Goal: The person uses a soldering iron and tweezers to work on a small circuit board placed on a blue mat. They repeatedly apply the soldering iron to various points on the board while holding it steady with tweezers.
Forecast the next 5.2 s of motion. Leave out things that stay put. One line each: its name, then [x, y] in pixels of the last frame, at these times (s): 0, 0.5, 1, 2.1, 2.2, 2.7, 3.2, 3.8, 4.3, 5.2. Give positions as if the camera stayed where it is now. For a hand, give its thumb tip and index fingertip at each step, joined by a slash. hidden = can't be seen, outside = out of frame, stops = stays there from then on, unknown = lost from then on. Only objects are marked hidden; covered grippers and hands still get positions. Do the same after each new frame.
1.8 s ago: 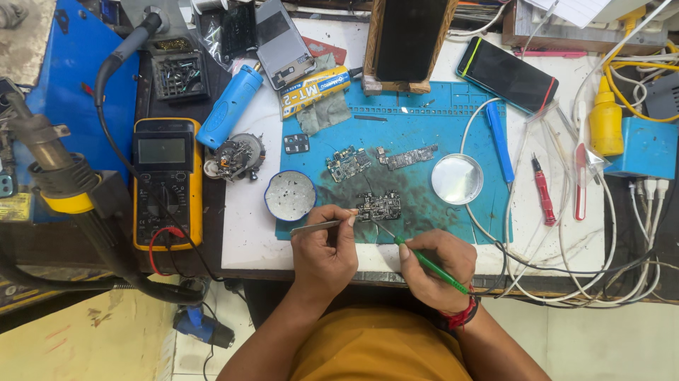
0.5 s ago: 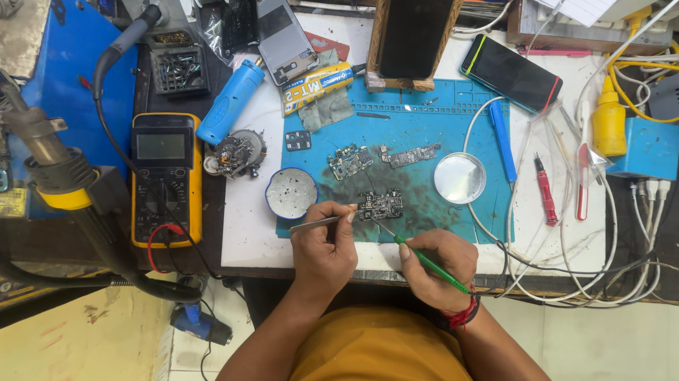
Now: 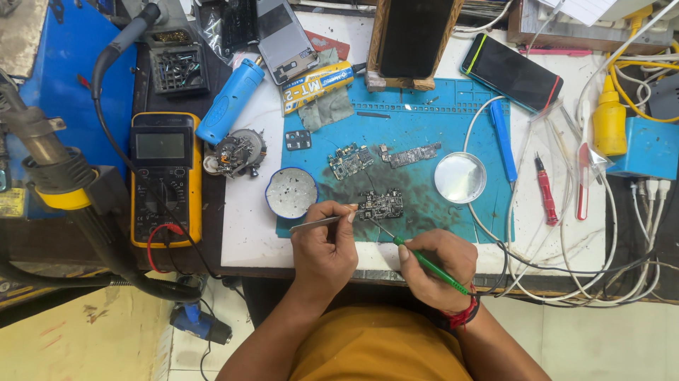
green soldering iron: [423, 261] [423, 261] [425, 261] [422, 261] [426, 261] [421, 260] [421, 261] [423, 260] [425, 262] [401, 233]
right hand: [404, 246]/[411, 244] [403, 247]/[411, 245] [406, 246]/[413, 244] [402, 249]/[410, 248] [406, 245]/[414, 244] [402, 247]/[410, 244] [402, 247]/[411, 244] [405, 245]/[412, 244] [406, 245]/[413, 245] [387, 230]/[386, 205]

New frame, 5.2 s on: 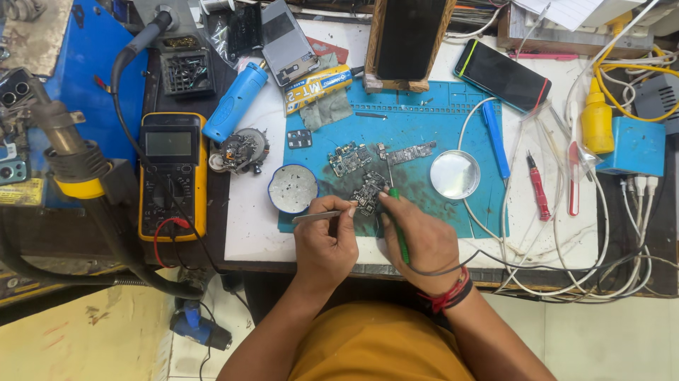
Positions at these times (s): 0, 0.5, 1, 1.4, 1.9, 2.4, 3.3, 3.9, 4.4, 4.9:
green soldering iron: [399, 224] [433, 249] [428, 250] [427, 250] [427, 251] [425, 250] [426, 248] [424, 249] [424, 250] [430, 247]
metal tweezers: [324, 215] [325, 212] [328, 214] [329, 215] [329, 215] [328, 215] [328, 214] [328, 214] [328, 215] [311, 241]
left hand: [351, 207]/[346, 206] [353, 206]/[348, 203] [355, 208]/[350, 205] [355, 209]/[351, 205] [355, 208]/[350, 205] [355, 209]/[351, 205] [354, 207]/[349, 204] [354, 207]/[349, 204] [353, 208]/[348, 205] [336, 223]/[330, 219]
right hand: [386, 222]/[384, 198] [417, 236]/[424, 229] [408, 236]/[416, 233] [409, 237]/[415, 235] [408, 238]/[415, 235] [407, 238]/[414, 235] [407, 235]/[414, 232] [404, 236]/[411, 233] [403, 237]/[412, 233] [413, 234]/[419, 227]

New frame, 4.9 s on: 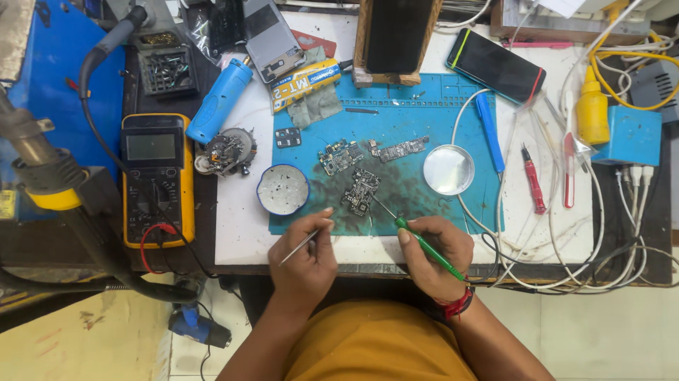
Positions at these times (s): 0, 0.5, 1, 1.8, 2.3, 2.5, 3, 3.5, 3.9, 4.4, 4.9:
green soldering iron: [424, 246] [441, 267] [403, 222] [410, 217] [444, 200] [447, 225] [447, 241] [439, 240] stops
metal tweezers: [302, 243] [284, 240] [319, 223] [314, 253] [325, 222] [326, 215] [337, 210] stops
left hand: [327, 224]/[321, 220] [319, 231]/[318, 223] [342, 223]/[351, 225] [337, 235]/[336, 215] [348, 218]/[348, 200] [355, 207]/[358, 193] [363, 204]/[363, 196] stops
right hand: [407, 233]/[413, 225] [420, 244]/[425, 239] [394, 215]/[385, 188] [379, 220]/[394, 182] [437, 201]/[439, 176] [429, 214]/[431, 206] [427, 228]/[434, 223] [418, 228]/[426, 223] stops

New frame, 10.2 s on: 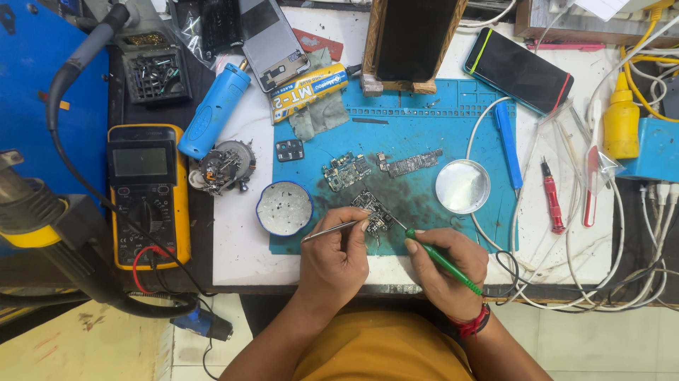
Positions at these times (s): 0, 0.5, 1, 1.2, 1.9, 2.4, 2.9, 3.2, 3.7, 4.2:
green soldering iron: [434, 254] [434, 253] [431, 253] [430, 253] [427, 254] [431, 255] [442, 254] stops
right hand: [412, 242]/[420, 234] [412, 240]/[419, 232] [408, 241]/[415, 233] [407, 242]/[414, 233] [405, 242]/[405, 223] [423, 258]/[435, 224] [418, 241]/[425, 235] [421, 235]/[427, 232] stops

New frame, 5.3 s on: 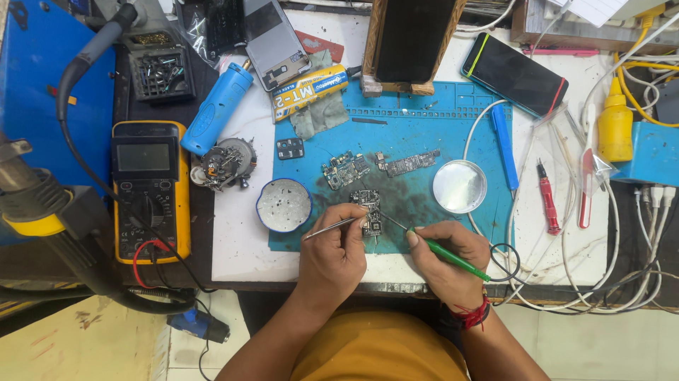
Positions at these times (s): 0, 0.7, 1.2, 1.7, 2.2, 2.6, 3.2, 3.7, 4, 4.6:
right hand: [413, 235]/[419, 232] [412, 239]/[419, 238] [416, 237]/[424, 236] [415, 234]/[420, 232] [415, 233]/[420, 231] [414, 233]/[419, 229] [416, 230]/[421, 226] [415, 230]/[420, 225] [415, 232]/[420, 226] [420, 229]/[419, 212]

